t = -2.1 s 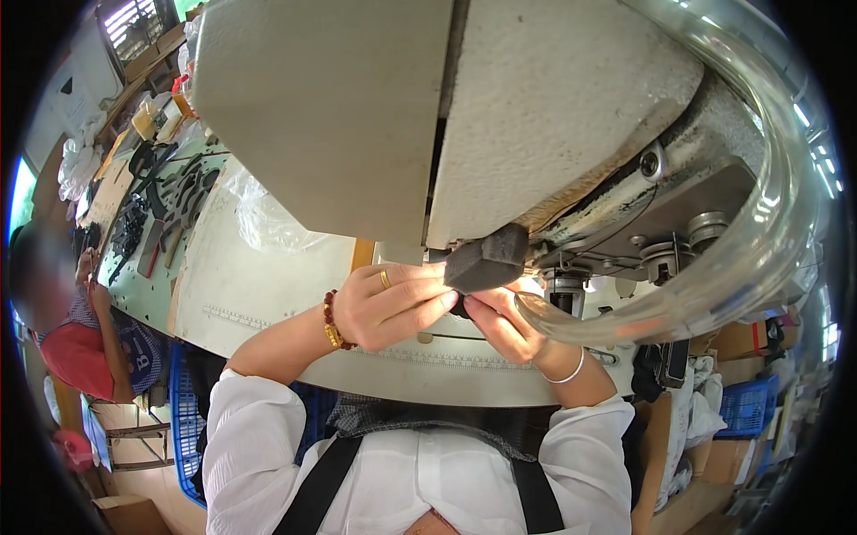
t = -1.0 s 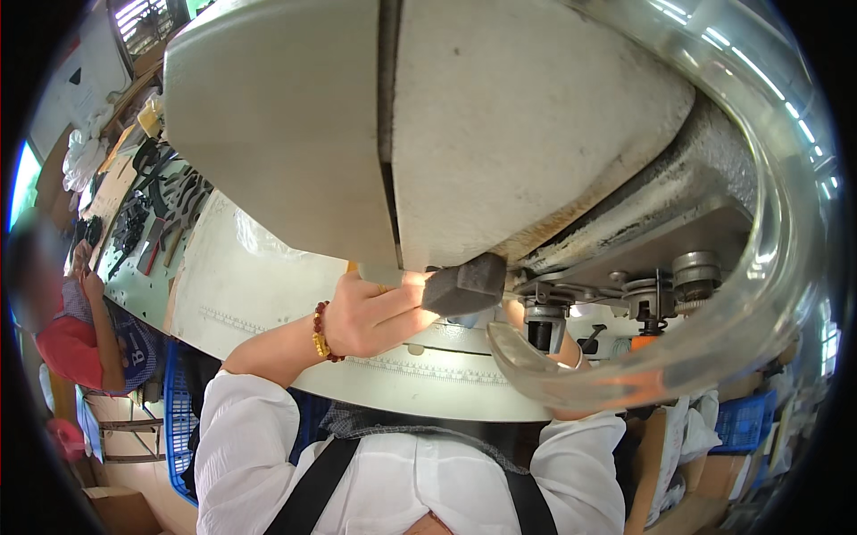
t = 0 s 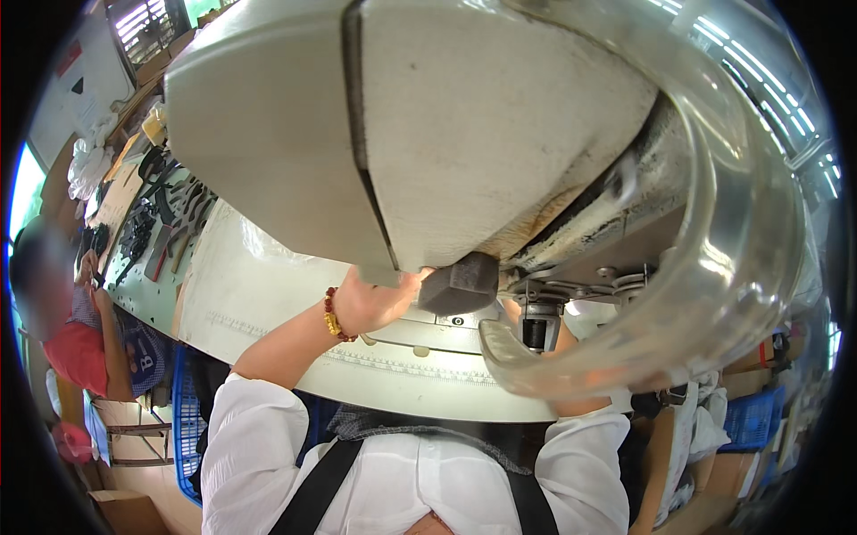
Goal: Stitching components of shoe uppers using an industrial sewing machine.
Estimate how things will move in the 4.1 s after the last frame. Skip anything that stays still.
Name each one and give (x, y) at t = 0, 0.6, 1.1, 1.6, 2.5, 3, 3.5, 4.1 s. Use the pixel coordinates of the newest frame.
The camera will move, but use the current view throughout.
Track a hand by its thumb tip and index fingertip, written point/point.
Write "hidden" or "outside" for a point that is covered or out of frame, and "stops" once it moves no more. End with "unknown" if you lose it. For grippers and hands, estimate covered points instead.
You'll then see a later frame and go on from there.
black and grey shoe upper: hidden hidden (498, 299) (529, 408) (599, 487) hidden hidden hidden
black and grey shoe upper: hidden hidden hidden hidden hidden hidden (224, 490) (296, 387)
left hand: (412, 277)/(412, 277) (425, 276)/(433, 273) (422, 273)/(431, 271) (431, 373)/(441, 378) (208, 278)/(211, 266) (162, 407)/(150, 405) (219, 434)/(204, 427) (310, 470)/(298, 463)
right hand: (510, 301)/(500, 288) (508, 274)/(503, 258) (511, 267)/(508, 251) (552, 403)/(549, 366) (633, 487)/(657, 487) (586, 448)/(586, 436) (415, 455)/(384, 431) (367, 451)/(358, 391)

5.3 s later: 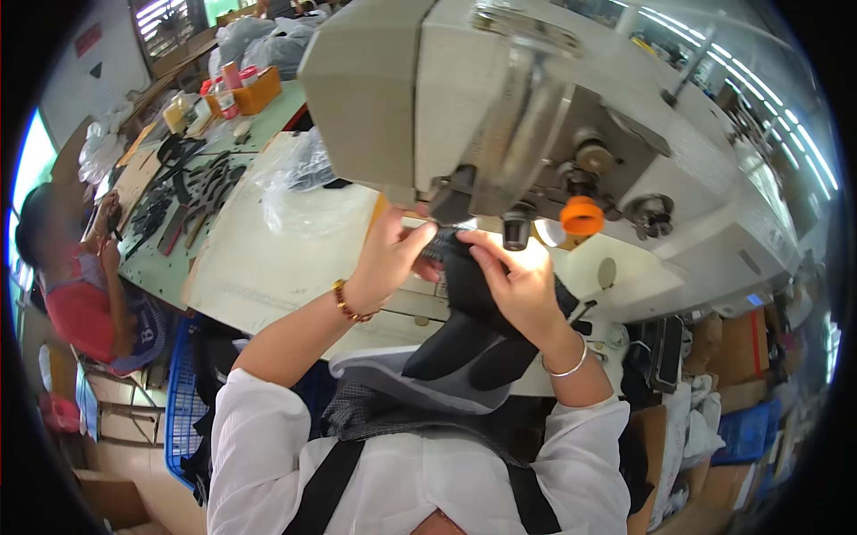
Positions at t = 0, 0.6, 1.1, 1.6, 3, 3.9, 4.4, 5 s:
black and grey shoe upper: (466, 334) (449, 325) (461, 326) (454, 325) (462, 312) (468, 339) (468, 347) (466, 346)
dark curved leather strip: hidden hidden hidden (320, 197) (417, 252) (456, 315) (452, 310) (451, 308)
left hand: (431, 223)/(436, 220) (331, 192)/(334, 174) (310, 184)/(312, 180) (296, 184)/(297, 178) (422, 273)/(427, 268) (433, 274)/(431, 272) (422, 287)/(426, 275) (424, 276)/(440, 268)
right hand: (479, 254)/(470, 242) (482, 244)/(478, 230) (466, 248)/(463, 222) (477, 242)/(467, 223) (433, 465)/(425, 428) (487, 295)/(482, 276) (495, 292)/(482, 269) (492, 288)/(482, 278)

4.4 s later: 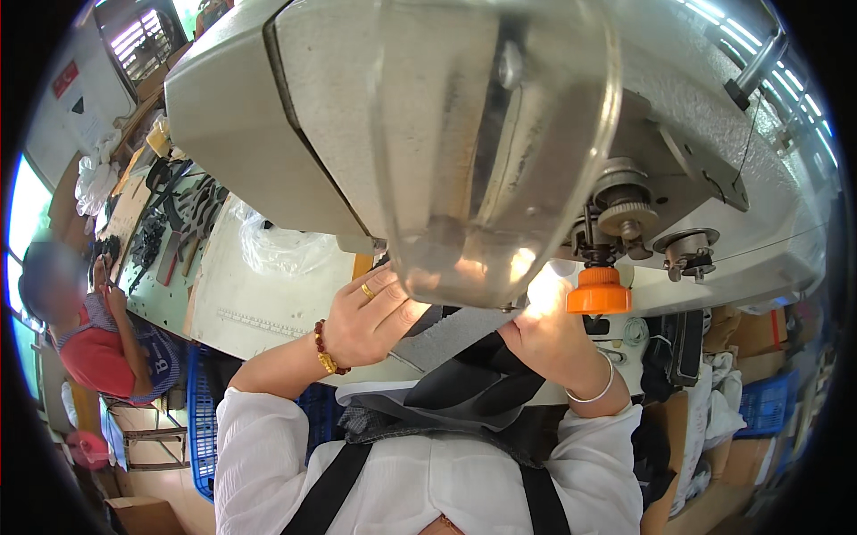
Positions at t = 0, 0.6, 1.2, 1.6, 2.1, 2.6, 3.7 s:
left hand: (415, 310)/(418, 298) (416, 298)/(432, 288) stops
right hand: (497, 310)/(479, 288) (491, 309)/(478, 303) (482, 328)/(495, 319) (497, 327)/(501, 317) (498, 323)/(505, 317) (514, 301)/(516, 275) (483, 313)/(489, 296)

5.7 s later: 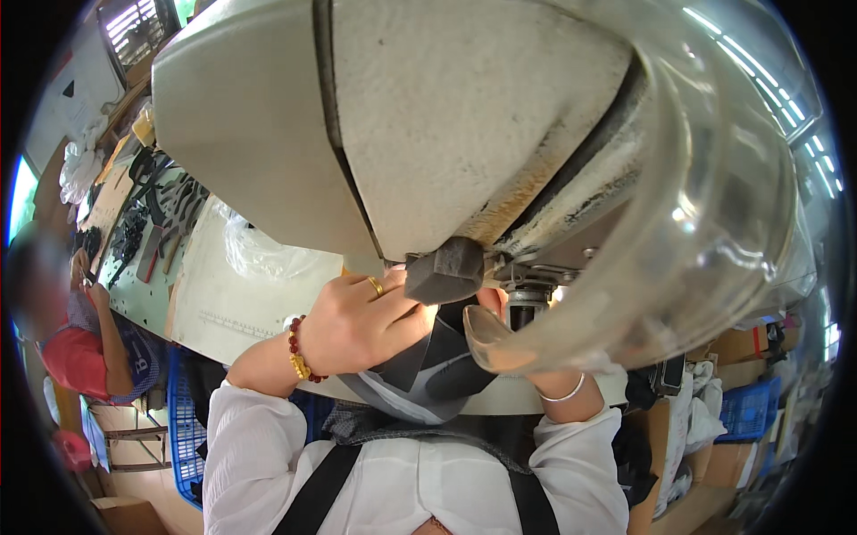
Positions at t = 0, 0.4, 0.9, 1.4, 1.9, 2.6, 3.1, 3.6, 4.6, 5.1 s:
black and grey shoe upper: (435, 372) (428, 358) (435, 368) (440, 340) (536, 303) (548, 295) (499, 301) (510, 308) (426, 331) (432, 341)
dark curved leather strip: (406, 361) (398, 336) (390, 356) (396, 336) (403, 293) (417, 276) (417, 304) (392, 291) (368, 318) (393, 336)
left hand: (412, 312)/(419, 306) (394, 293)/(418, 276) (401, 312)/(413, 300) (392, 291)/(418, 274) (410, 324)/(403, 295) (468, 338)/(467, 300) (408, 286)/(427, 291) (401, 269)/(403, 251) (402, 286)/(414, 261) (391, 295)/(410, 279)
right hand: (529, 277)/(518, 275) (481, 321)/(469, 292) (470, 326)/(455, 289) (467, 314)/(461, 286) (445, 330)/(442, 297) (452, 319)/(448, 288) (456, 323)/(448, 290) (438, 333)/(419, 285) (459, 336)/(448, 292) (456, 329)/(447, 286)

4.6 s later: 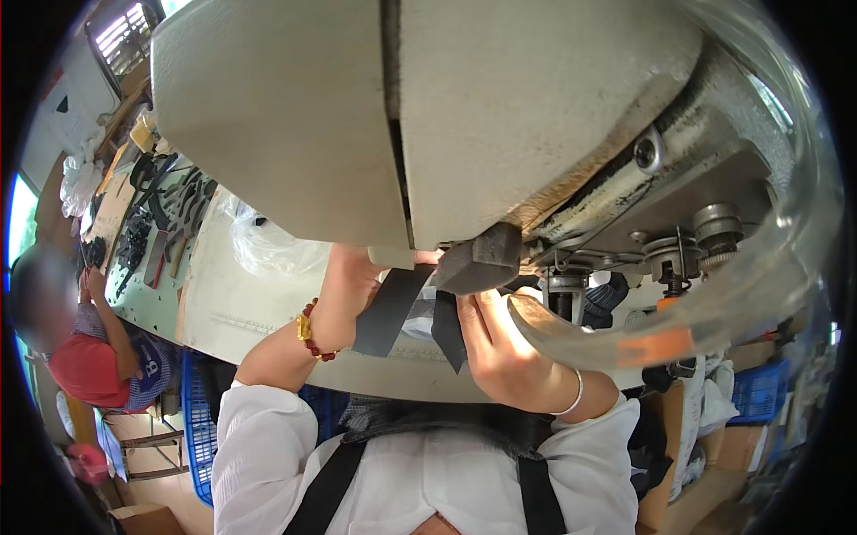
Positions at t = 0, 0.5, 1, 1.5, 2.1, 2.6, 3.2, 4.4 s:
black and grey shoe upper: (449, 321) (453, 331) (464, 323) (478, 319) (550, 244) (547, 241) (508, 277) (511, 300)
dark curved leather strip: (388, 310) (414, 327) (438, 333) (463, 332) (474, 262) (472, 258) (408, 255) (400, 295)
left hand: (422, 276)/(434, 250) (409, 286)/(429, 268) (421, 288)/(438, 276) (450, 284)/(452, 272) (522, 306)/(519, 286) (544, 270)/(547, 242) (463, 253)/(466, 250) (412, 271)/(422, 251)
right hand: (480, 324)/(469, 280) (477, 317)/(468, 274) (481, 309)/(468, 266) (504, 300)/(482, 264) (511, 299)/(485, 268) (514, 292)/(495, 250) (500, 320)/(477, 290) (450, 304)/(457, 303)

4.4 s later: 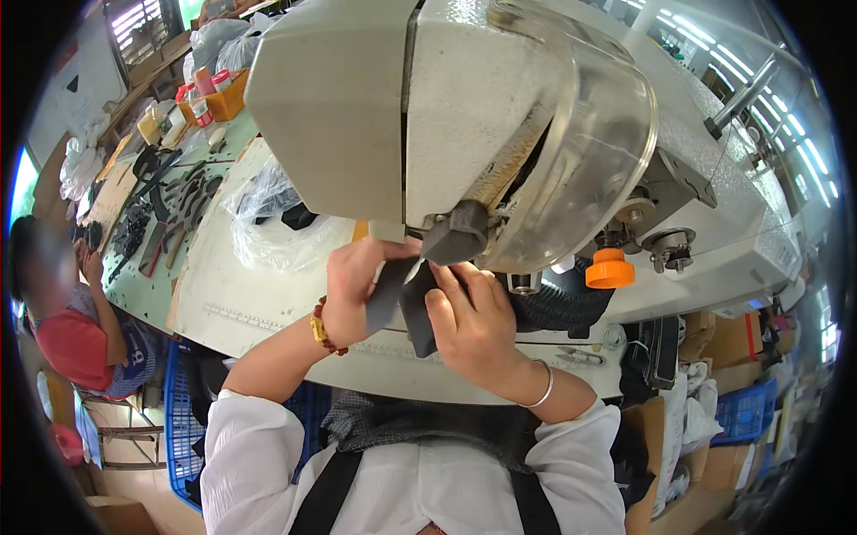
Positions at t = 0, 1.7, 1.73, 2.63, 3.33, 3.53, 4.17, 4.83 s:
black and grey shoe upper: (489, 297) (460, 324) (460, 323) (469, 305) (466, 309) (468, 304) (446, 324) (453, 332)
dark curved leather strip: (388, 288) (436, 332) (439, 333) (426, 320) (422, 319) (425, 319) (400, 304) (421, 331)
left hand: (400, 267)/(411, 247) (420, 294)/(438, 274) (422, 294)/(439, 274) (410, 286)/(430, 275) (410, 288)/(425, 278) (410, 287)/(421, 278) (409, 295)/(421, 270) (405, 299)/(424, 291)
right hand: (433, 300)/(439, 299) (468, 310)/(458, 275) (469, 309)/(458, 275) (502, 299)/(464, 265) (513, 300)/(467, 272) (507, 307)/(470, 270) (466, 312)/(461, 317) (468, 325)/(464, 329)

